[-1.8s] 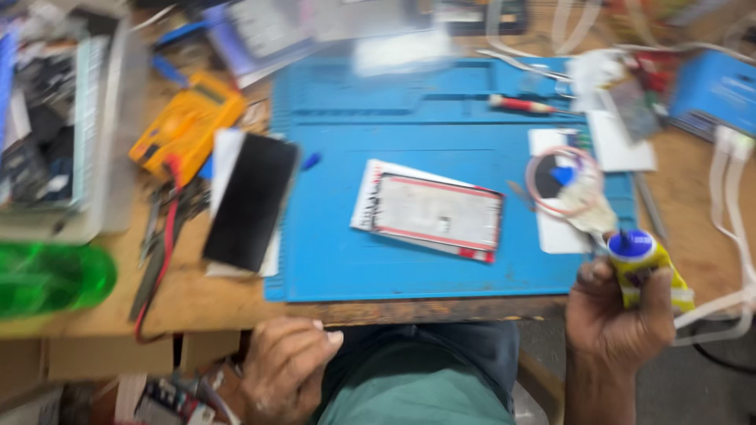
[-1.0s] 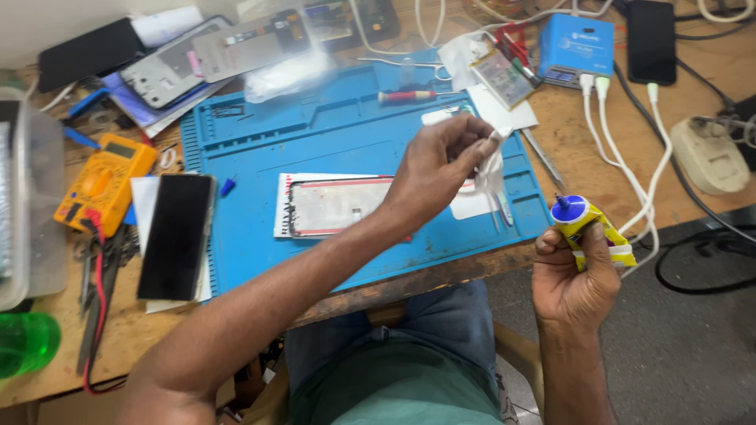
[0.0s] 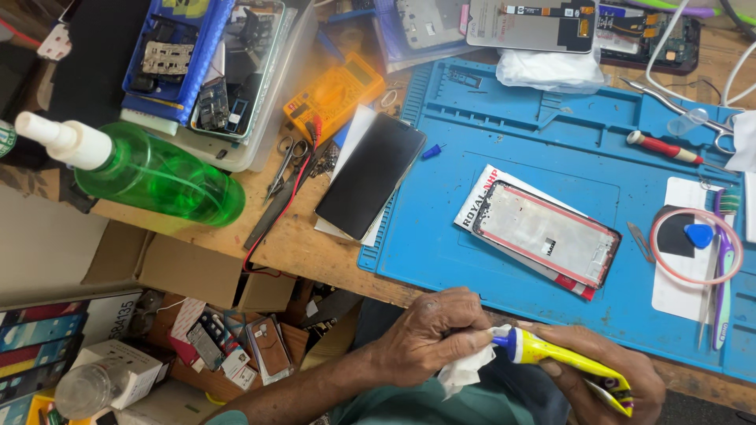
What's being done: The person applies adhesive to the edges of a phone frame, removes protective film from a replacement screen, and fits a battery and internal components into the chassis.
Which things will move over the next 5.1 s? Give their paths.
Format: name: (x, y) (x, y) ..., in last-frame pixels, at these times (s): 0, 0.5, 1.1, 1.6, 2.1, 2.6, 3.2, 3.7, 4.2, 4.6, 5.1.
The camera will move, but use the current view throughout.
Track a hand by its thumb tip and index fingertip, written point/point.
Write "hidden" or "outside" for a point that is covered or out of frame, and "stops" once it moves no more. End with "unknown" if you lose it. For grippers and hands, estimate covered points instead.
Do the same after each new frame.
yellow glue tube: (565, 360) (554, 227) (535, 228) (534, 227) (533, 225) (533, 224) (535, 223) (559, 282) (546, 311) (551, 207) (542, 205)
crumpled white tissue: (464, 367) (425, 279) (420, 283) (420, 283) (421, 283) (421, 282) (420, 283) (456, 276) (458, 309) (409, 279) (408, 263)
left hand: (485, 338)/(483, 346) (431, 264)/(431, 260) (420, 266)/(423, 260) (419, 264)/(423, 260) (421, 265)/(424, 259) (421, 264)/(424, 260) (421, 265)/(424, 259) (437, 280)/(453, 255) (449, 297)/(459, 287) (413, 258)/(396, 278) (403, 253)/(401, 247)
right hand: (550, 357)/(556, 329) (541, 231)/(546, 210) (524, 230)/(531, 208) (523, 230)/(530, 209) (522, 229)/(530, 209) (522, 228)/(530, 208) (524, 228)/(532, 208) (540, 285)/(544, 256) (535, 306)/(533, 280) (539, 210)/(541, 191) (529, 212)/(532, 194)

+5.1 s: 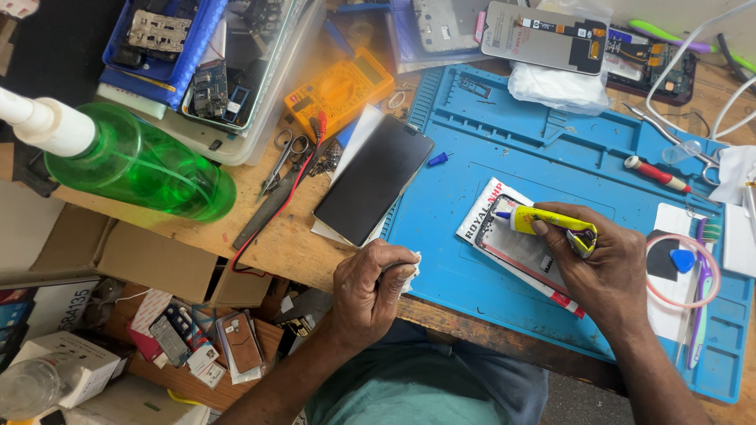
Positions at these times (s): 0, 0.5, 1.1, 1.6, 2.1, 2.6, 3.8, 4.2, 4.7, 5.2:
yellow glue tube: (549, 222) (546, 221) (545, 221) (546, 222) (617, 292) (546, 349) (731, 378) (707, 407) (442, 328) (406, 303)
crumpled white tissue: (411, 273) (412, 272) (411, 271) (412, 267) (447, 267) (464, 334) (469, 138) (483, 150) stops
left hand: (411, 264)/(409, 258) (412, 265)/(410, 259) (411, 264)/(409, 258) (411, 264)/(409, 256) (436, 295)/(450, 261) (454, 310)/(455, 302) (456, 146)/(478, 140) (481, 244)/(543, 204) (453, 330)/(463, 299) (380, 302)/(419, 265)
right hand: (537, 229)/(540, 209) (534, 227)/(537, 209) (532, 228)/(535, 210) (533, 230)/(537, 210) (592, 282)/(592, 265) (541, 351)/(542, 322) (746, 392)/(725, 357) outside/(734, 389) (712, 333)/(716, 321) (501, 159)/(489, 152)

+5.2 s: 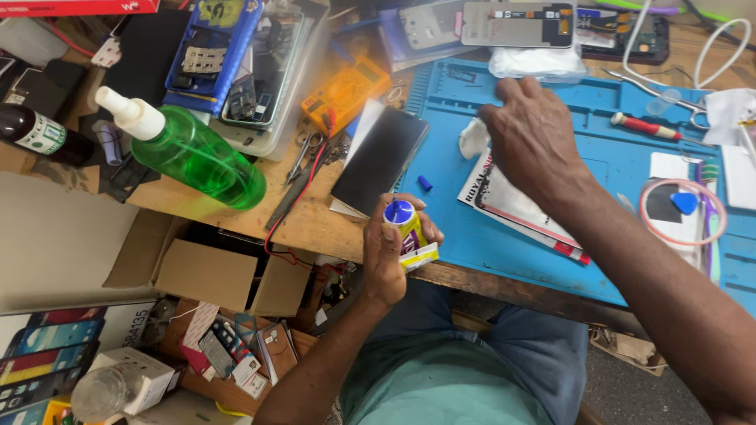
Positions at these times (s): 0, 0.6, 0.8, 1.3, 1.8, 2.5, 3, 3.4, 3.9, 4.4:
yellow glue tube: (409, 234) (480, 173) (517, 129) (536, 115) (536, 116) (534, 119) (535, 131) (529, 139) (515, 127) hidden
small blue glue cap: (424, 183) (544, 117) (582, 103) (590, 97) (586, 103) (587, 102) (553, 138) (552, 141) (547, 122) hidden
left hand: (384, 226)/(420, 207) (491, 168)/(496, 161) (545, 112)/(529, 143) (565, 101)/(542, 129) (568, 103)/(546, 124) (565, 108)/(545, 125) (568, 147)/(557, 111) (558, 155)/(539, 125) (533, 145)/(519, 110) (495, 124)/(510, 83)
right hand: (488, 128)/(478, 125) (558, 111)/(556, 102) (603, 101)/(599, 90) (610, 91)/(605, 82) (604, 96)/(598, 89) (602, 99)/(596, 90) (562, 140)/(562, 163) (553, 137)/(555, 161) (565, 122)/(558, 125) (610, 138)/(621, 112)

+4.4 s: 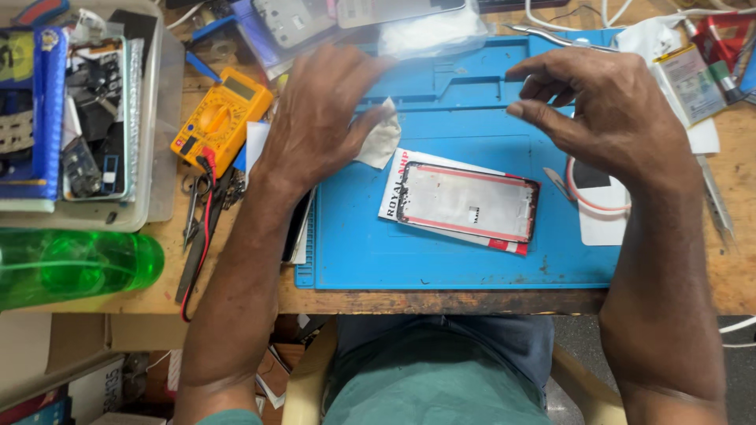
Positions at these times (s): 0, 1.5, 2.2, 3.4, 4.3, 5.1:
replacement screen with flex cable: (399, 8) (399, 8) (399, 8) (399, 8) (460, 32) (506, 51)
red-edged phone frame: (468, 202) (468, 202) (462, 220) (460, 226) stops
white ROYAL printed card: (393, 185) (393, 185) (390, 235) (381, 239) stops
pink tape ring: (602, 179) (602, 179) (616, 163) (607, 180) (636, 176) (636, 176)
small metal blade: (558, 183) (558, 183) (553, 177) (580, 252) stops
left hand: (384, 116)/(384, 67) (394, 175)/(399, 103) (396, 282)/(413, 184) (410, 274)/(390, 192) (391, 38)/(395, 12) (451, 100)/(425, 33)

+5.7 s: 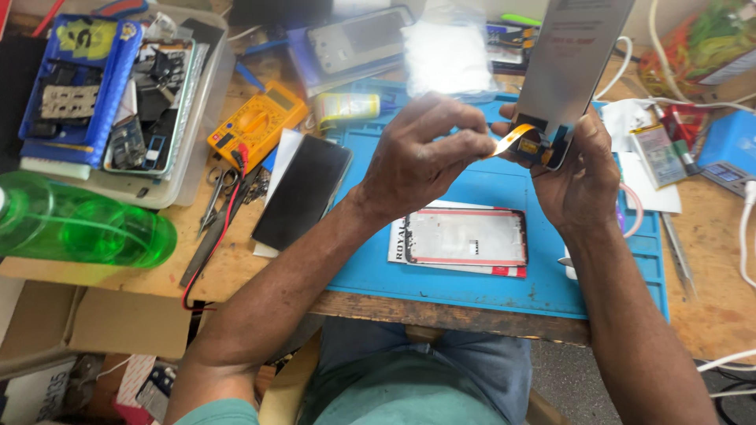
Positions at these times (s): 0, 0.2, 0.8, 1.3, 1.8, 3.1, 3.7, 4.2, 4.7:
replacement screen with flex cable: (569, 71) (600, 60) (558, 85) (540, 97) (551, 92) (583, 97) (540, 150) (615, 185) (634, 195)
left hand: (494, 157)/(489, 149) (495, 165)/(497, 161) (481, 119)/(489, 132) (491, 149)/(497, 138) (494, 171)/(503, 152) (475, 185)/(479, 124) (413, 276)/(410, 188) (421, 270)/(422, 191) (470, 251)/(479, 166)
right hand: (587, 119)/(544, 96) (615, 113)/(569, 83) (552, 165)/(555, 96) (538, 172)/(541, 96) (549, 164)/(533, 105) (595, 131)/(557, 99) (544, 216)/(560, 138) (591, 258)/(582, 193) (653, 247)/(586, 192)

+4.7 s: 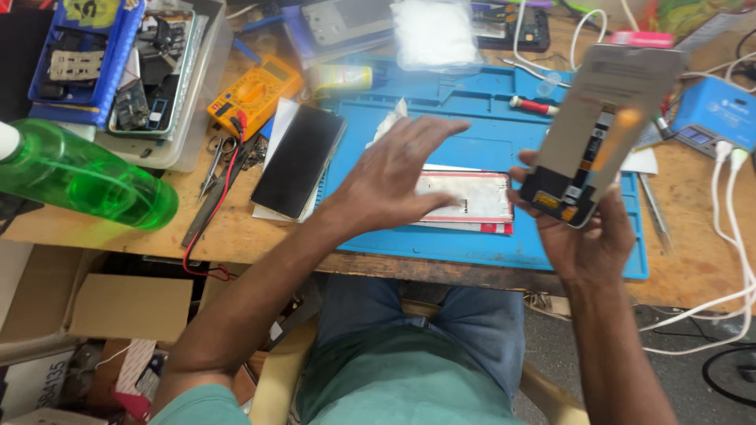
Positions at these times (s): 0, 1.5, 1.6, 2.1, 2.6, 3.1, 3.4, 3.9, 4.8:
replacement screen with flex cable: (599, 132) (511, 141) (510, 139) (515, 134) (488, 160) (525, 138) (519, 146) (498, 124) (467, 80)
left hand: (454, 203)/(460, 118) (508, 177)/(509, 141) (507, 175)/(507, 142) (457, 165)/(462, 142) (467, 194)/(468, 178) (489, 190)/(484, 148) (496, 182)/(499, 147) (494, 181)/(506, 146) (477, 169)/(475, 97)
right hand: (617, 181)/(559, 143) (517, 180)/(514, 174) (516, 181)/(513, 175) (531, 178)/(543, 171) (528, 180)/(535, 174) (531, 188)/(532, 177) (531, 166)/(559, 124) (502, 223)/(497, 215) (593, 222)/(590, 204)

